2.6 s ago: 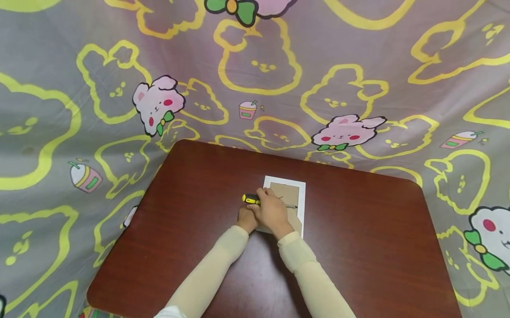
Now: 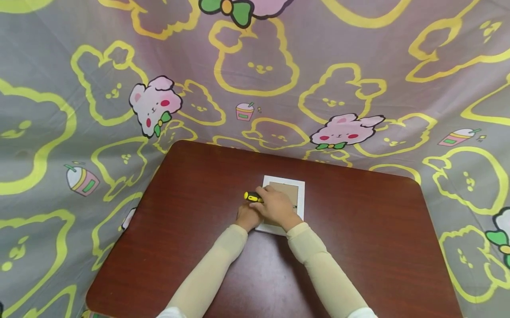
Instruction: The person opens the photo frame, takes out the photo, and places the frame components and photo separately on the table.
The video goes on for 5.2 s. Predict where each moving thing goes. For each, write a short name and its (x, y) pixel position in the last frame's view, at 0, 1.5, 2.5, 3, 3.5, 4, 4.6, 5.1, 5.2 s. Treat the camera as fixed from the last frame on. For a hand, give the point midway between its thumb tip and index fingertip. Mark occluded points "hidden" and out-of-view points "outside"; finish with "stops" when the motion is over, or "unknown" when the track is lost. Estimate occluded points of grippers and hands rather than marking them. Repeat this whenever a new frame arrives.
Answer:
yellow and black screwdriver: (258, 199) (294, 187) (312, 184) (349, 200) (351, 210) (358, 224) stops
brown cardboard backing board: (288, 198) (288, 198) (288, 198) (288, 198) (288, 198) (288, 198) (288, 198) (288, 198) (295, 208)
left hand: (261, 209) (269, 197) stops
right hand: (254, 200) (286, 186) (312, 179) (348, 194) (352, 212) (331, 204) (301, 221) stops

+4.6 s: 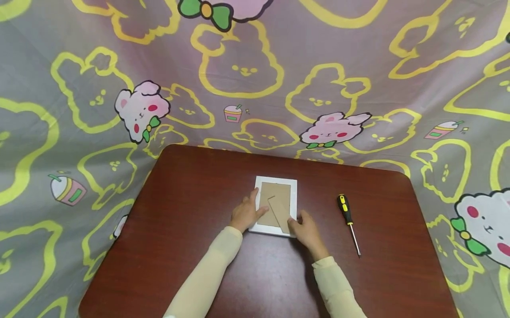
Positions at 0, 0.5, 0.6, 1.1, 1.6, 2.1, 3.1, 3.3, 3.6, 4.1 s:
white photo frame: (275, 206) (275, 206) (276, 206) (278, 203) (279, 197) (280, 192) (279, 185) (280, 184) (283, 183) (285, 188)
brown cardboard backing board: (275, 206) (275, 206) (276, 206) (279, 202) (278, 191) (278, 183) (275, 180) hidden hidden hidden
left hand: (262, 198) (262, 198) (261, 198) (269, 197) (288, 197) (292, 193) (285, 184) (284, 183) stops
right hand: (293, 221) (291, 222) (290, 222) (289, 218) (287, 211) (288, 207) (283, 208) (283, 203) (283, 204) (291, 205)

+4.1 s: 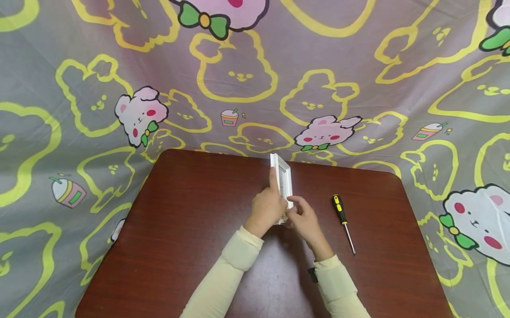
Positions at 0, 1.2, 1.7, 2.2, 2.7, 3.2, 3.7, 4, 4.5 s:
white photo frame: (281, 188) (293, 197) (297, 202) (298, 203) (300, 204) (303, 209) (304, 213) (304, 213) (284, 192)
photo of a potted plant: (284, 185) (293, 197) (297, 201) (299, 202) (301, 203) (303, 207) (304, 212) stops
clear plastic pane: hidden (293, 197) (297, 200) (300, 202) (302, 202) (305, 206) (307, 211) (306, 211) (299, 209)
left hand: (276, 184) (275, 189) (275, 195) (276, 198) (278, 198) (283, 201) (286, 208) (285, 207) (267, 188)
right hand: (287, 205) (308, 207) (316, 209) (318, 211) (318, 212) (320, 217) (322, 223) (323, 219) (301, 196)

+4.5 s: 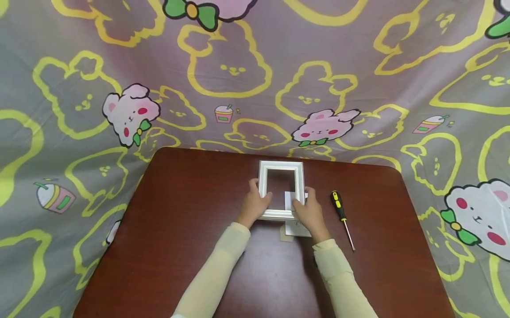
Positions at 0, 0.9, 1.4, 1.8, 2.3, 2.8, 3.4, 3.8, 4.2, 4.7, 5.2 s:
white photo frame: (281, 190) (251, 178) stops
clear plastic pane: (292, 223) (292, 223) (292, 223) (292, 223) (292, 223) (305, 216) (304, 214) (274, 227) (252, 238) (244, 233) (245, 236)
left hand: (264, 186) (235, 173) (237, 173) (235, 175) (273, 200) (294, 221) (291, 222) (264, 230) (245, 244) (237, 252) (250, 243)
right hand: (299, 194) (271, 181) (270, 182) (271, 182) (309, 202) (308, 222) (309, 223) (282, 236) (259, 253) (250, 260) (284, 231)

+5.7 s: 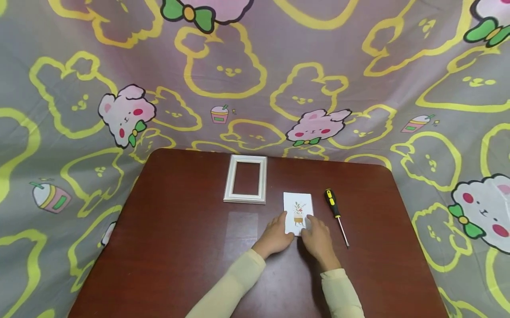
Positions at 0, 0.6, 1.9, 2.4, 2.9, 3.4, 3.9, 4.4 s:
brown cardboard backing board: (281, 234) (281, 234) (281, 234) (281, 234) (281, 234) (281, 234) (291, 245) (289, 244)
photo of a potted plant: (299, 214) (293, 244) (298, 219) (301, 187) (290, 184) stops
left hand: (288, 224) (281, 251) (286, 227) (275, 228) (251, 242) (245, 246) stops
right hand: (307, 224) (300, 257) (313, 240) (313, 204) (303, 195) (300, 204) (284, 241) (282, 243)

